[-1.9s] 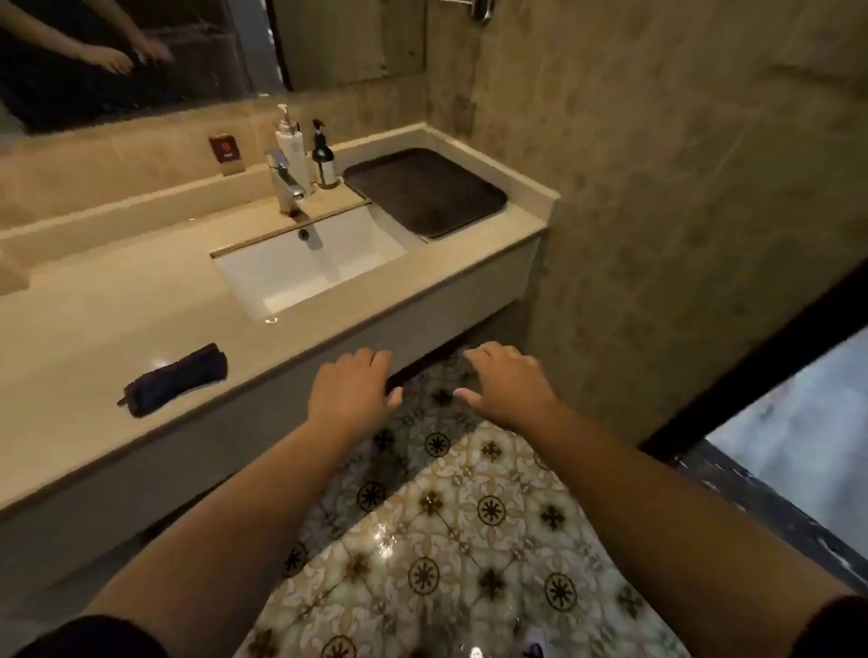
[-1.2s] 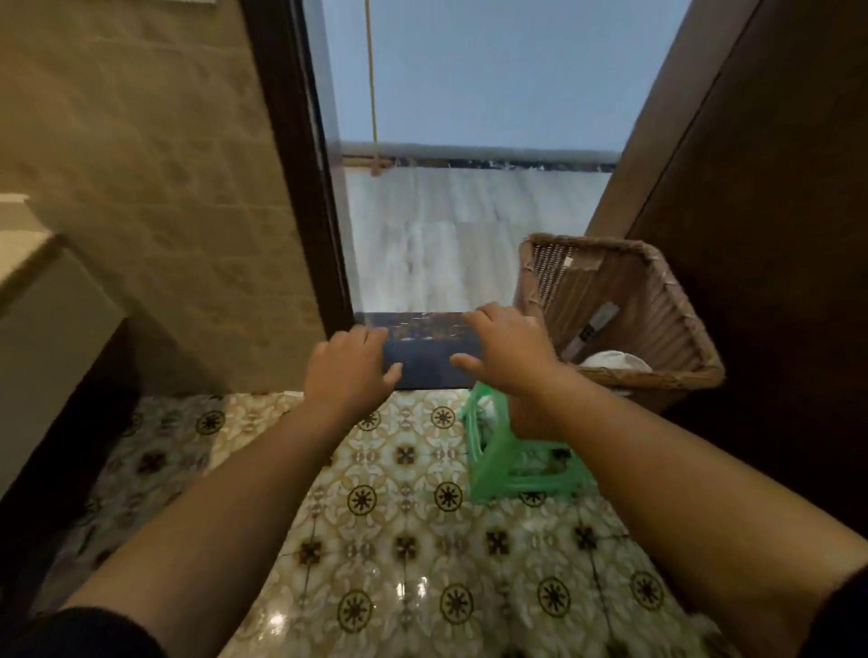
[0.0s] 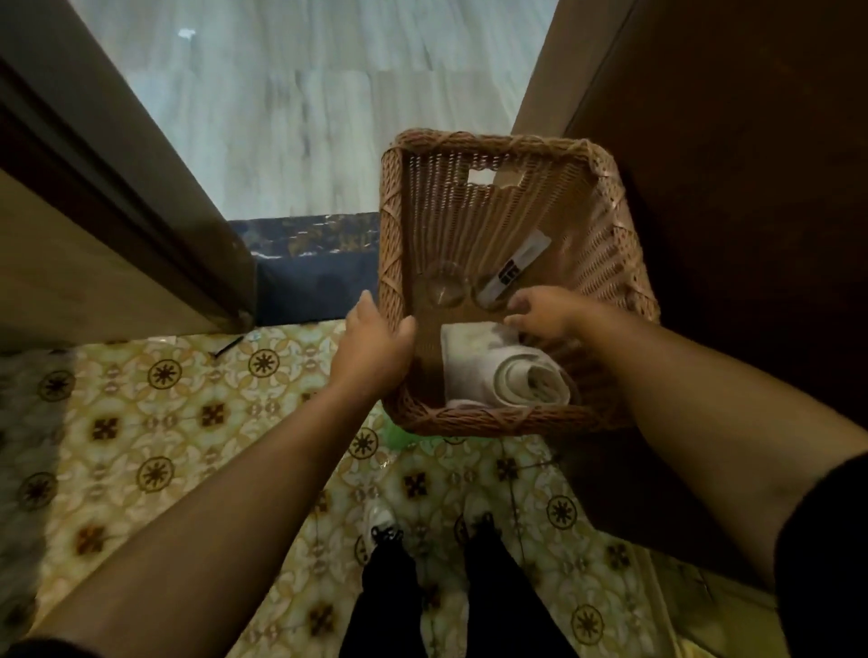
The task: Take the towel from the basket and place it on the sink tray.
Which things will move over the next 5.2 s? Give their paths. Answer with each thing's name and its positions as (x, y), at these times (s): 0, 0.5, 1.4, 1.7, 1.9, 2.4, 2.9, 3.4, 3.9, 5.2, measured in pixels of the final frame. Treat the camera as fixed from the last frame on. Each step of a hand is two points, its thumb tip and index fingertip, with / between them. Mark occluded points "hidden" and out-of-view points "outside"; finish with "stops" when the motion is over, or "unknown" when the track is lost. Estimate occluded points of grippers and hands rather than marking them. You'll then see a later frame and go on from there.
rolled white towel: (505, 369) (504, 386) (508, 316) (595, 243) (673, 206) (88, 315) outside outside outside outside
left hand: (409, 316)/(369, 291) (407, 305)/(402, 299) (410, 300)/(397, 300) (411, 298)/(398, 298) (407, 292)/(395, 297) unknown
right hand: (505, 321)/(509, 310) (469, 341)/(458, 327) (516, 249)/(516, 220) (630, 191)/(653, 149) (729, 155)/(777, 97) unknown

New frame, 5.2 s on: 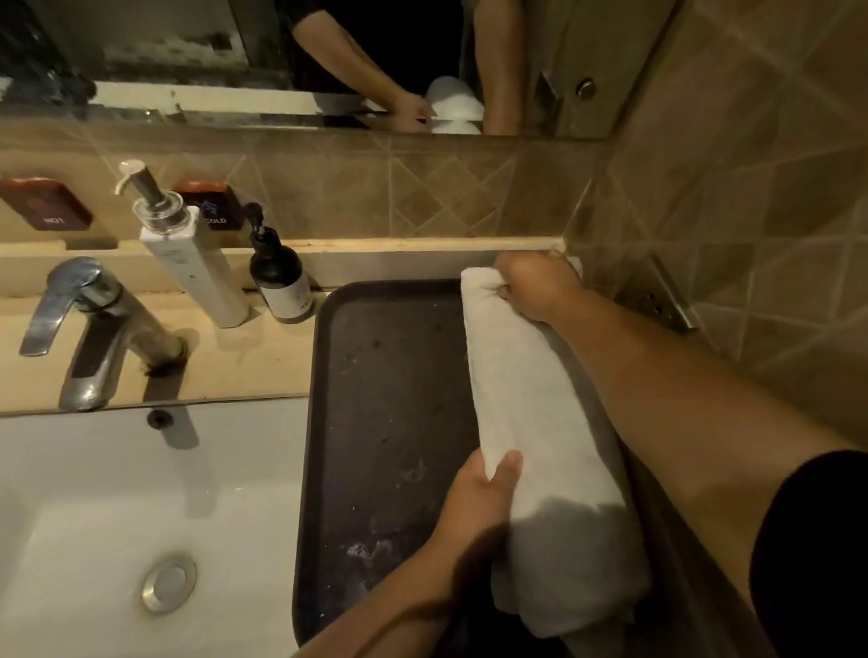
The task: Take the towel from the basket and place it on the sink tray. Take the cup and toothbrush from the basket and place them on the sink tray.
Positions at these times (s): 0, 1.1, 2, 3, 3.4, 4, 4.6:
rolled white towel: (549, 448) (539, 442) (539, 426) stops
left hand: (512, 450)/(518, 443) (488, 386)/(457, 336) (476, 430)/(463, 355) outside unknown
right hand: (500, 281)/(504, 274) (521, 275)/(534, 243) (506, 440)/(533, 367) outside unknown

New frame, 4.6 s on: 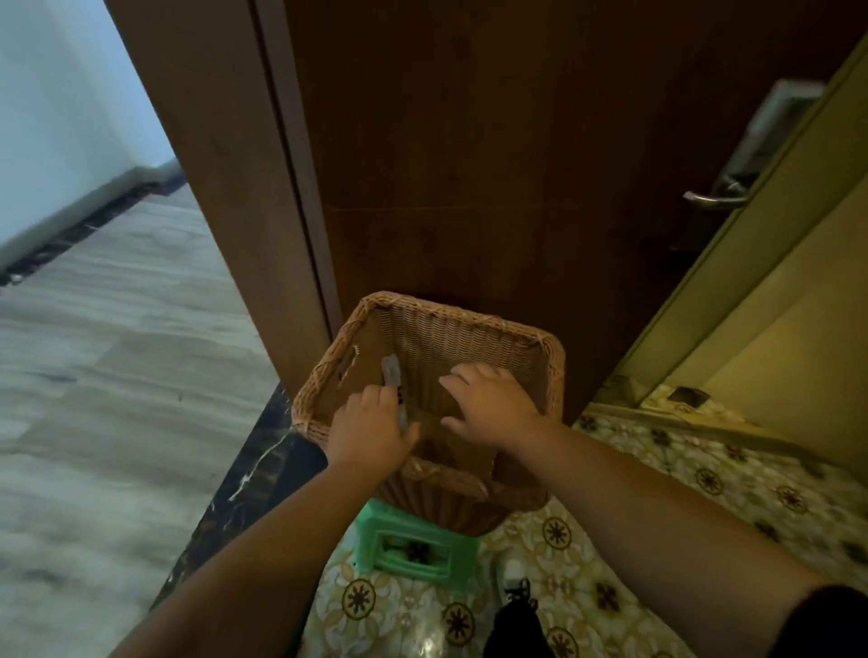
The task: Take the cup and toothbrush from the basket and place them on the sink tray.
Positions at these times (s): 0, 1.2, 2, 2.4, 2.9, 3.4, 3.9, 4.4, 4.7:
clear plastic cup: hidden (383, 438) (380, 431) (402, 366) (371, 551) hidden hidden hidden hidden
clear plastic cup: hidden (400, 412) (395, 405) (422, 333) (391, 438) hidden hidden hidden hidden
toothbrush in white packet: (395, 384) (396, 394) (384, 379) (408, 299) (352, 401) hidden hidden hidden hidden
left hand: (419, 418)/(395, 403) (401, 428)/(361, 454) (403, 418)/(356, 438) (439, 352)/(365, 367) (410, 493)/(307, 603) unknown
right hand: (442, 416)/(440, 372) (411, 429)/(389, 402) (401, 423)/(388, 405) (437, 351)/(411, 322) (426, 462)/(362, 424) unknown

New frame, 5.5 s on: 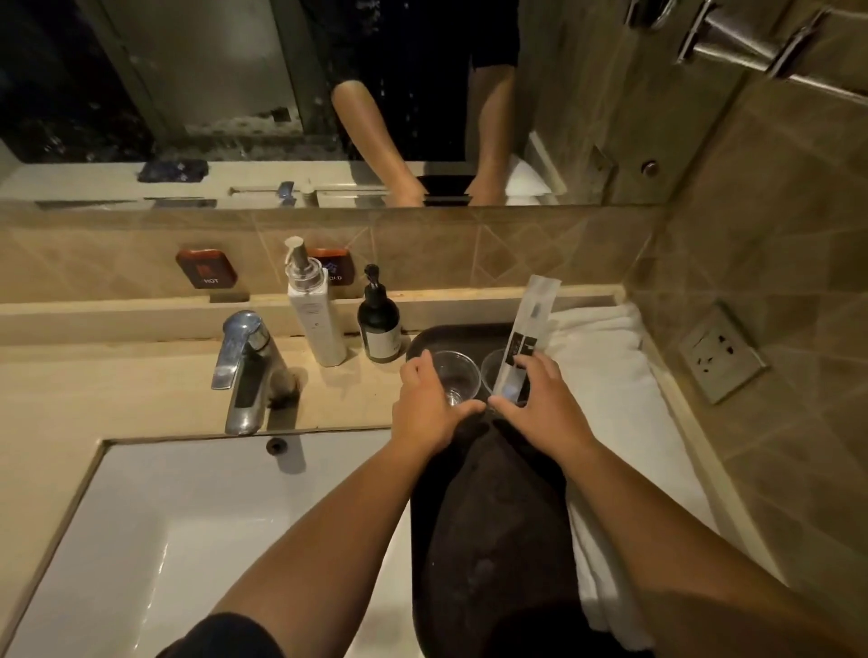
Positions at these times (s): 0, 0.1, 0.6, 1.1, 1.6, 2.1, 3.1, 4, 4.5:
toothbrush in white packet: (523, 343) (524, 341) (523, 343) (564, 308) (500, 560) (497, 542) stops
left hand: (483, 402)/(426, 349) (482, 401)/(425, 349) (478, 399)/(422, 348) (476, 400)/(413, 344) (481, 563)/(488, 589) (486, 539)/(482, 540) (464, 503)/(453, 489) (397, 595)/(374, 537) outside
right hand: (489, 395)/(514, 354) (490, 394)/(514, 351) (533, 331)/(556, 317) (573, 295)/(571, 306) (498, 515)/(498, 527) (500, 501)/(505, 516) (493, 493)/(501, 457) (435, 605)/(462, 521) outside/(192, 617)

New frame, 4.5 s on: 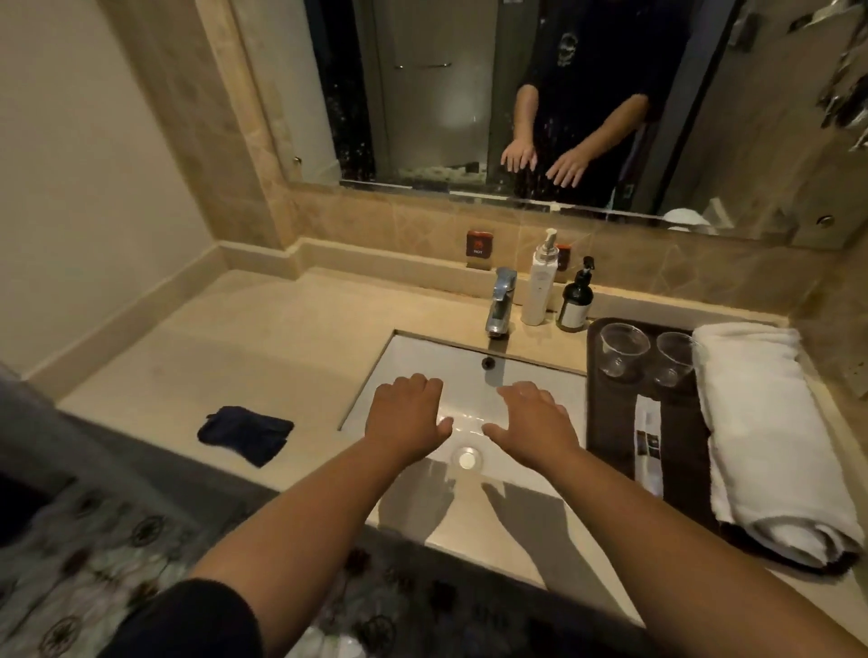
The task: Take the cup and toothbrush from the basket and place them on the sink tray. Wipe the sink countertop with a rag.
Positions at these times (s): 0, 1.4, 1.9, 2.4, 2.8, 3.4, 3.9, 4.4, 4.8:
dark blue rag: (245, 433) (265, 404) (315, 291) (222, 445) (239, 427) (246, 289) (228, 395) (219, 437) (348, 274)
left hand: (451, 417)/(432, 390) (171, 369)/(163, 362) (167, 368)/(162, 366) (168, 372)/(163, 360) (167, 372)/(162, 360) (162, 369)/(160, 367) (165, 377)/(162, 363) (167, 375)/(163, 361) (165, 374)/(162, 372)
right hand: (479, 425)/(497, 388) (245, 381)/(240, 378) (299, 296)/(304, 287) (208, 454)/(190, 436) (221, 392)/(220, 402) (240, 290)/(239, 284) (220, 399)/(206, 389) (206, 402)/(201, 408) (336, 279)/(337, 273)

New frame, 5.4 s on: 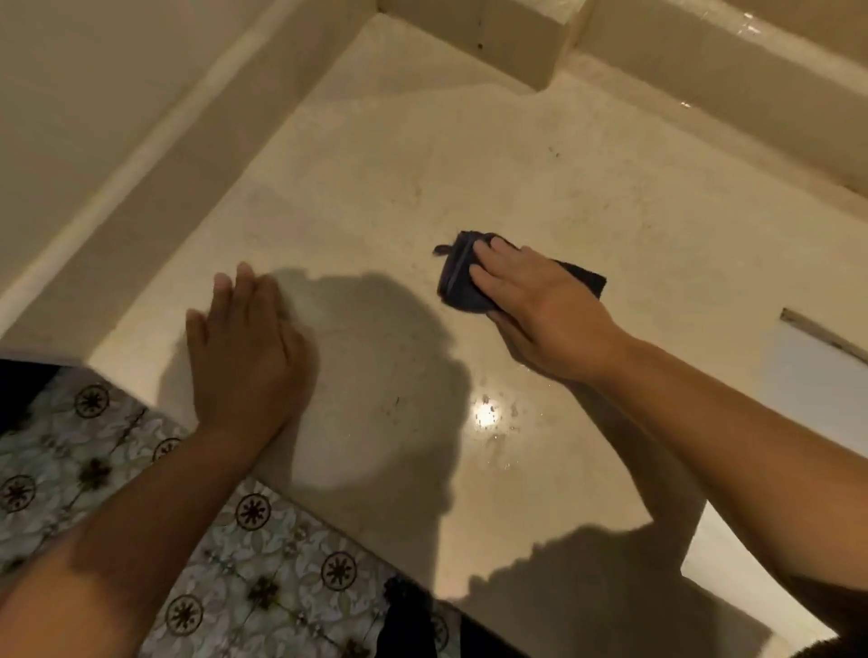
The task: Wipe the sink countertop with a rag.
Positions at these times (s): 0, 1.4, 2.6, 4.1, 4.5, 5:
dark blue rag: (488, 271) (715, 151) (731, 408) (489, 640) (789, 149) (581, 271)
right hand: (495, 314)/(480, 273) (705, 185)/(714, 152) (778, 385)/(728, 347) (518, 619)/(482, 570) (784, 169)/(760, 160) (583, 309)/(579, 272)

